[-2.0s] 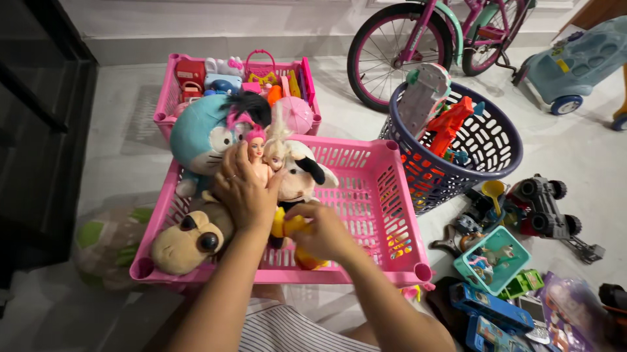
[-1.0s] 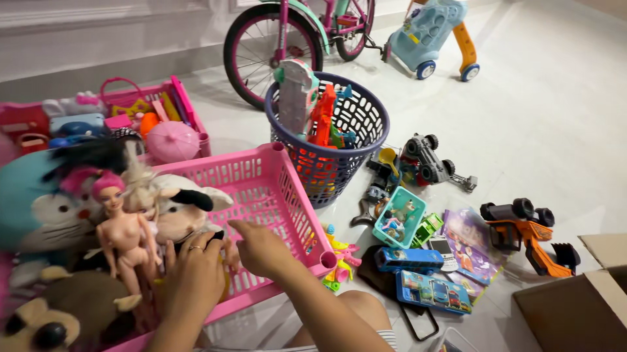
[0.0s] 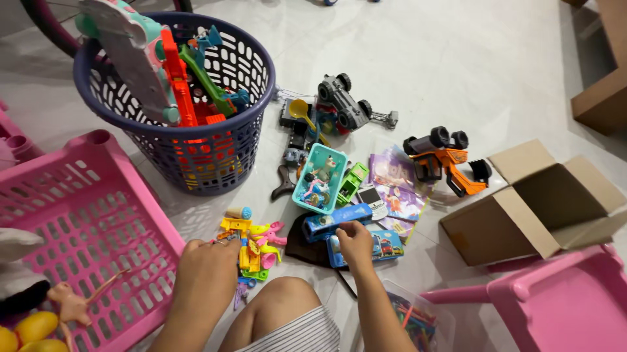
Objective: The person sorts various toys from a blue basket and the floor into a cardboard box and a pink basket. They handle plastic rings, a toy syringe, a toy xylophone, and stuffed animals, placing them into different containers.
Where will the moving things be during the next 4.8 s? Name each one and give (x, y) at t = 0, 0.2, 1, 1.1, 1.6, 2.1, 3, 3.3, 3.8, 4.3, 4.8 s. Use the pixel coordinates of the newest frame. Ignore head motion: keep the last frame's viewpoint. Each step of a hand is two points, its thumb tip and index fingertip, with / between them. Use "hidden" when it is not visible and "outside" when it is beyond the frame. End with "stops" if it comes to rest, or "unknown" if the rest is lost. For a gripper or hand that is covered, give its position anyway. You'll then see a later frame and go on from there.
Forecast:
mint green xylophone bus toy: (132, 61) (132, 61) (144, 80) (144, 80) outside (62, 209) (141, 232) (115, 240) (148, 248) (57, 227) outside
left hand: (231, 258)/(235, 258) (248, 260)/(253, 245) (94, 198)/(63, 160) (91, 223)/(62, 189) (77, 242)/(56, 225) outside (104, 227)/(89, 204) (70, 226)/(57, 203) (84, 216)/(96, 206) (26, 249)/outside (41, 220)/outside
right hand: (336, 229)/(340, 225) (315, 229)/(322, 226) (118, 55)/(115, 2) (121, 53)/(127, 18) outside (71, 292)/(45, 273) (131, 302)/(129, 291) (102, 304)/(98, 292) (71, 175)/(89, 153) (32, 152)/outside outside

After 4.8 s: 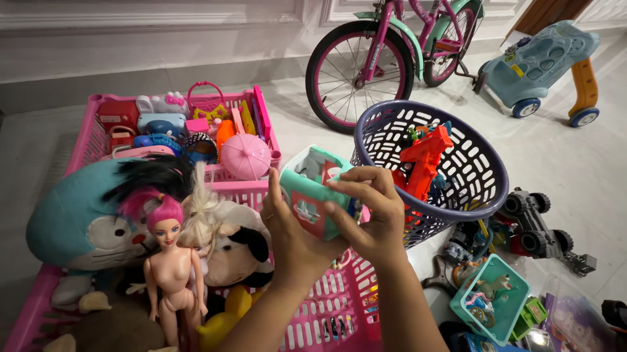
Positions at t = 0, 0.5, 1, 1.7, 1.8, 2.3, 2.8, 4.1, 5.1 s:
mint green xylophone bus toy: (319, 194) (301, 186) (292, 184) (336, 199) (340, 198) (325, 191) (333, 194) (337, 270) (332, 261)
left hand: (354, 228)/(269, 171) (340, 211)/(251, 168) (333, 209)/(243, 167) (362, 231)/(289, 163) (364, 228)/(288, 163) (349, 220)/(268, 169) (356, 229)/(274, 167) (325, 213)/(317, 181) (309, 197)/(299, 186)
right hand: (327, 207)/(335, 183) (324, 206)/(341, 204) (323, 219)/(313, 196) (365, 171)/(373, 177) (381, 169)/(383, 161) (374, 184)/(368, 184) (375, 180)/(374, 177) (326, 198)/(327, 184) (325, 193)/(327, 182)

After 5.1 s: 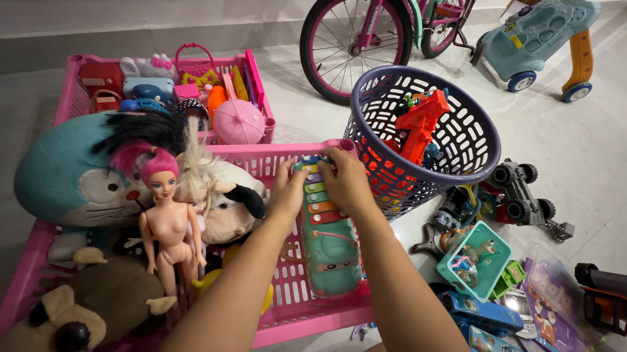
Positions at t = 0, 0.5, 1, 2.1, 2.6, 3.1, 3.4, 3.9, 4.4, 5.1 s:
mint green xylophone bus toy: (326, 230) (327, 230) (305, 235) stops
blue toy bus: (482, 313) (482, 313) (482, 313) (511, 319) (564, 323) (324, 235) (264, 221) (269, 215) (261, 228) (258, 216)
left hand: (304, 169)/(295, 158) (299, 172)/(291, 163) (357, 192)/(356, 161) (332, 241)/(331, 207) (276, 224)/(274, 192) (260, 242)/(255, 235) (257, 242)/(255, 227) (257, 239)/(256, 236) (264, 237)/(262, 232) (237, 253)/(233, 235)
right hand: (321, 164)/(323, 153) (320, 156)/(324, 148) (424, 208)/(423, 201) (478, 327)/(479, 299) (523, 346)/(565, 334) (327, 286)/(343, 265) (258, 266)/(263, 243) (276, 265)/(267, 243) (272, 257)/(273, 235) (270, 271)/(263, 261)

